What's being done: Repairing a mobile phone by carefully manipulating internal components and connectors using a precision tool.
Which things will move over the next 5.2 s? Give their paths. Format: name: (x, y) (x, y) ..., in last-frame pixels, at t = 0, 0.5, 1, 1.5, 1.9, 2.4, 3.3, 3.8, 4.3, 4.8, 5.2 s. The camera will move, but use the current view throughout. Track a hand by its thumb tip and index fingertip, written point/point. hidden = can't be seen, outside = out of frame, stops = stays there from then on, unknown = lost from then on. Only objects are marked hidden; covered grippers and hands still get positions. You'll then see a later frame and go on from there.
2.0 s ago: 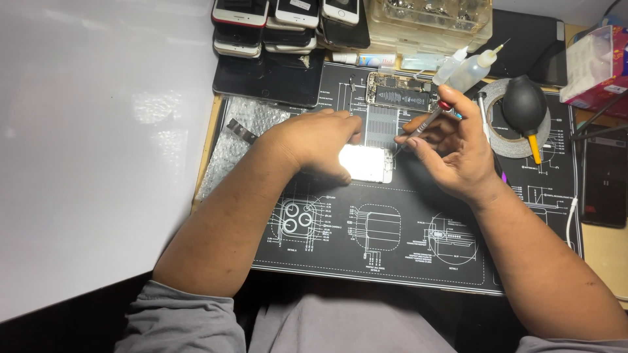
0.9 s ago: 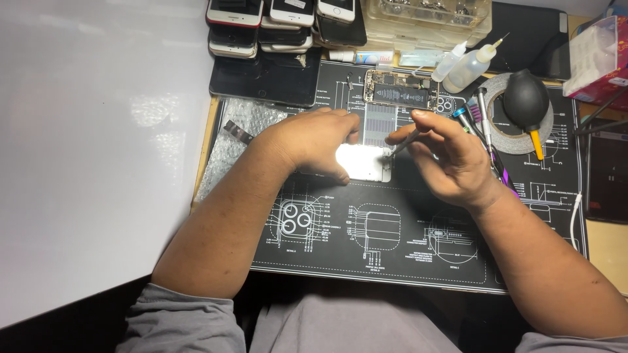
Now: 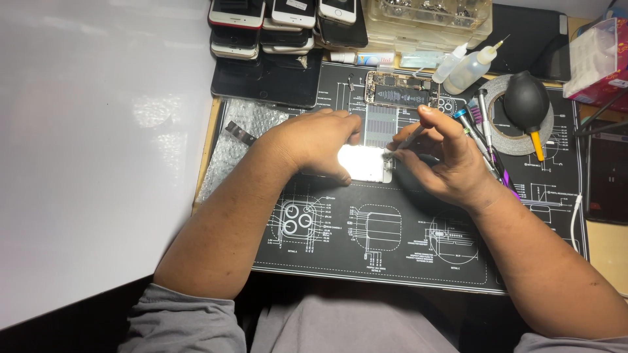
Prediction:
red-capped precision screwdriver: (410, 138) (432, 104) (382, 62) (379, 62) (408, 75) (405, 173) (392, 189) (385, 119) (361, 104) (376, 108) (412, 134)
left hand: (348, 181)/(355, 135) (348, 180)/(355, 135) (345, 174)/(347, 147) (343, 172)/(346, 147) (347, 178)/(349, 144) (349, 179)/(352, 139) (349, 179)/(352, 136) (332, 137)/(338, 138) (321, 115)/(321, 127) (320, 127)/(323, 134) (352, 179)/(346, 136)
right hand: (403, 154)/(423, 105) (412, 129)/(431, 89) (370, 101)/(366, 70) (371, 103)/(364, 66) (403, 100)/(389, 88) (399, 180)/(389, 155) (401, 171)/(401, 163) (383, 121)/(387, 114) (370, 108)/(368, 101) (384, 113)/(380, 100) (424, 142)/(423, 133)

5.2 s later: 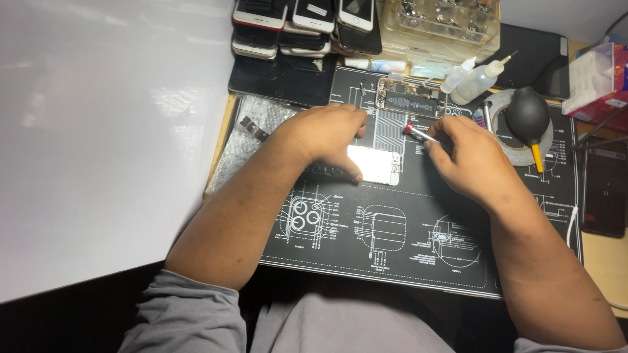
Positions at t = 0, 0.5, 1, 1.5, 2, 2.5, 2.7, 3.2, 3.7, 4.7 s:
white phone screen assembly: (368, 165) (375, 166) (378, 155) (370, 141) (337, 160) (339, 163) (339, 163) (388, 107) (399, 107) (380, 154)
left hand: (362, 178)/(357, 136) (367, 181)/(371, 154) (372, 158)/(376, 150) (364, 143)/(373, 132) (346, 156)/(342, 152) (347, 163)/(338, 160) (344, 163)/(340, 162) (386, 104)/(393, 80) (394, 102)/(393, 78) (381, 168)/(382, 133)
right hand: (432, 146)/(431, 138) (429, 150)/(428, 137) (407, 170)/(401, 162) (403, 178)/(402, 167) (383, 183)/(388, 173) (370, 103)/(375, 95) (351, 97)/(355, 91) (434, 110)/(415, 107) (433, 139)/(427, 131) (430, 148)/(432, 142)

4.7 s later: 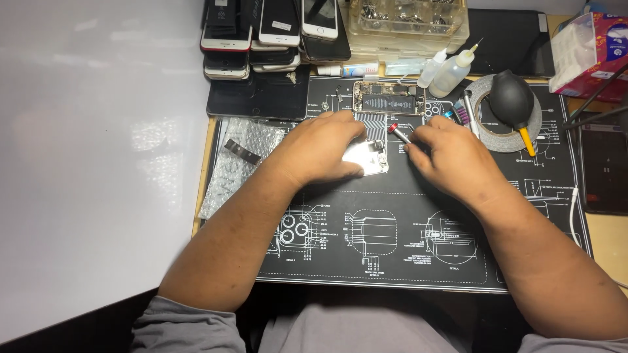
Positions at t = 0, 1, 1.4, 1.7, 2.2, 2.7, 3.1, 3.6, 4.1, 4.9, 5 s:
left hand: (362, 173)/(360, 138) (356, 140)/(363, 130) (357, 140)/(364, 137) (356, 142)/(362, 140) (357, 146)/(361, 143) (367, 174)/(362, 141) stops
right hand: (411, 147)/(413, 140) (409, 144)/(422, 94) (410, 145)/(421, 96) (409, 146)/(419, 98) (409, 143)/(420, 95) (404, 147)/(410, 105) (399, 147)/(399, 112) (401, 149)/(404, 110) (401, 153)/(408, 107) (405, 149)/(422, 98) (404, 150)/(418, 100)

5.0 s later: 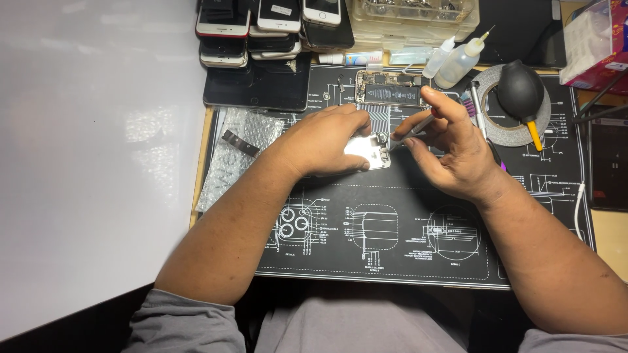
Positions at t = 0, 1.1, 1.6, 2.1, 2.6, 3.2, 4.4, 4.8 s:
red-capped precision screwdriver: (415, 129) (406, 142) (401, 147) stops
right hand: (409, 143)/(425, 90) (402, 154)/(404, 109) (394, 154)/(392, 118) (403, 148)/(387, 122) (401, 154)/(388, 136) (405, 147)/(392, 121) (400, 157)/(394, 118) (398, 150)/(393, 120)

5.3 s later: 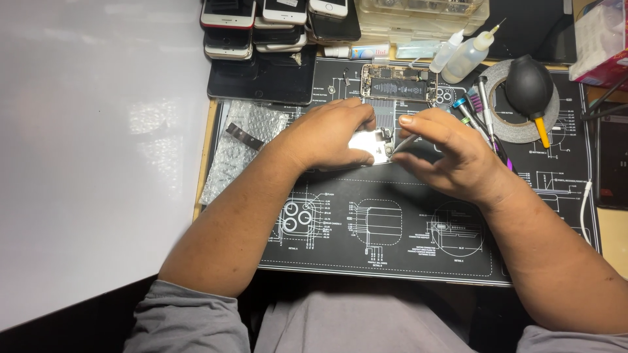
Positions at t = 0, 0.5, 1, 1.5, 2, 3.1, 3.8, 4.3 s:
white phone screen assembly: (363, 148) (364, 149) (364, 153) (365, 149) (365, 146) (365, 149) (358, 174) (360, 185)
red-capped precision screwdriver: (404, 143) (406, 143) (414, 144) (417, 140) (424, 128) (419, 136) (427, 126) (427, 122)
left hand: (374, 161)/(368, 129) (374, 161)/(369, 129) (372, 163)/(368, 132) (373, 162)/(368, 131) (372, 159)/(369, 128) (375, 162)/(374, 120) (374, 156)/(372, 127) (380, 157)/(383, 145)
right hand: (402, 147)/(400, 113) (404, 151)/(402, 112) (405, 151)/(403, 110) (406, 148)/(404, 115) (411, 150)/(406, 110) (411, 150)/(410, 108) (435, 139)/(412, 130) (422, 137)/(419, 114)

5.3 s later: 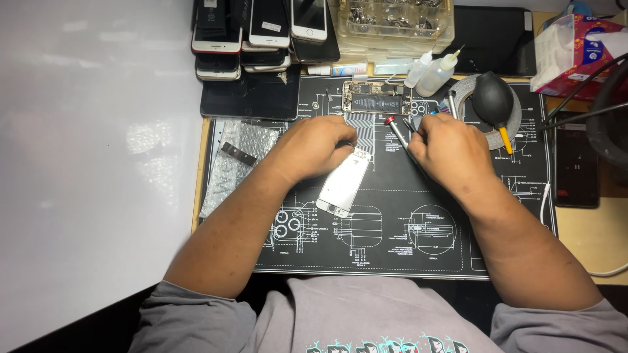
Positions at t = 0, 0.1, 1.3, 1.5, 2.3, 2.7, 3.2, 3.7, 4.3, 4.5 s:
black curved tweezers: (410, 129) (419, 123) (374, 152) stops
right hand: (418, 136)/(427, 136) (422, 131)/(430, 129) (386, 161)/(381, 159) (386, 160)/(380, 159) (384, 159)/(382, 162) (386, 159)/(382, 164) (384, 160)/(380, 161) (385, 159)/(378, 159) (382, 158)/(375, 157) (382, 157)/(373, 152)

